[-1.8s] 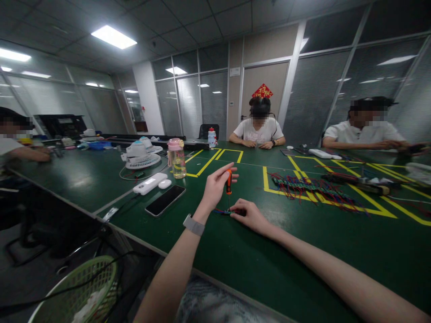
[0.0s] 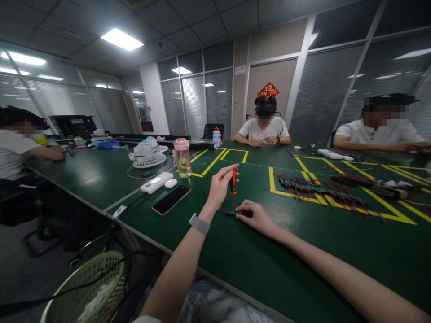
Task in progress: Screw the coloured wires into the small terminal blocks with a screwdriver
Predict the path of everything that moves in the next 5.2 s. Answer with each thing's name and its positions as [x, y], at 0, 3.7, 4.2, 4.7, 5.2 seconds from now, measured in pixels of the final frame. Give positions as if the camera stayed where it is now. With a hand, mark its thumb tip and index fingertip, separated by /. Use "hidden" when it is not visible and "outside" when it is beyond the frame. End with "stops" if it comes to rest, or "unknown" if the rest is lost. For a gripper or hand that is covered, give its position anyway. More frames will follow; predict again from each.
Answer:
right hand: [238, 216]/[234, 214] [248, 248]/[245, 240] [232, 213]/[232, 205] [234, 215]/[232, 213] [236, 216]/[233, 213]

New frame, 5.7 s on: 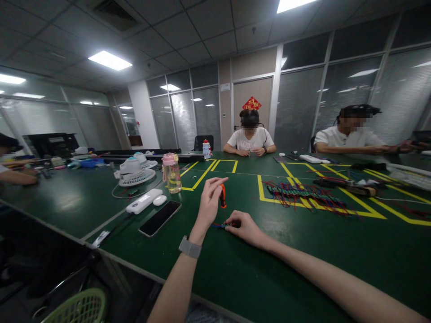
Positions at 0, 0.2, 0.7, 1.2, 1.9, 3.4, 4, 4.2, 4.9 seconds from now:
orange and black screwdriver: [223, 200] [221, 202] [227, 202] [220, 198] [220, 200] [202, 195] [205, 221] [205, 220] [198, 207]
small terminal block with coloured wires: [225, 226] [225, 226] [225, 225] [224, 225] [224, 224] [224, 224] [225, 221] [226, 221] [238, 230]
left hand: [223, 186]/[227, 180] [222, 190]/[224, 181] [233, 190]/[234, 187] [219, 185]/[222, 177] [219, 187]/[221, 179] [213, 188]/[214, 179] [222, 227]/[223, 223] [221, 227]/[224, 223] [205, 201]/[211, 196]
right hand: [227, 228]/[225, 226] [227, 229]/[224, 226] [227, 228]/[224, 226] [227, 228]/[224, 225] [229, 227]/[224, 226] [231, 227]/[224, 225] [229, 224]/[226, 229] [232, 222]/[231, 226] [242, 229]/[242, 232]

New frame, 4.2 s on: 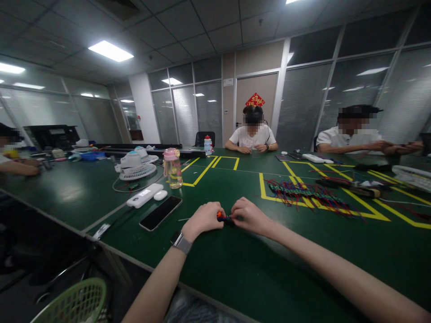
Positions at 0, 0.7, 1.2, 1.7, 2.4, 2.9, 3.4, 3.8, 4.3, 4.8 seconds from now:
orange and black screwdriver: [206, 216] [199, 203] [202, 204] stops
small terminal block with coloured wires: [228, 218] [240, 228] [352, 240] [350, 240] [353, 243] [354, 244] [353, 243] [354, 242] [356, 244] [366, 192]
left hand: [222, 224]/[225, 220] [207, 197]/[212, 193] [210, 197]/[215, 194] [210, 197]/[215, 195] stops
right hand: [234, 220]/[232, 223] [244, 227]/[244, 229] [362, 242]/[356, 242] [363, 249]/[359, 245] [360, 247]/[356, 246] [358, 243]/[359, 246] [363, 251]/[356, 245] [362, 249]/[355, 244] [363, 250]/[359, 245] [372, 199]/[375, 197]

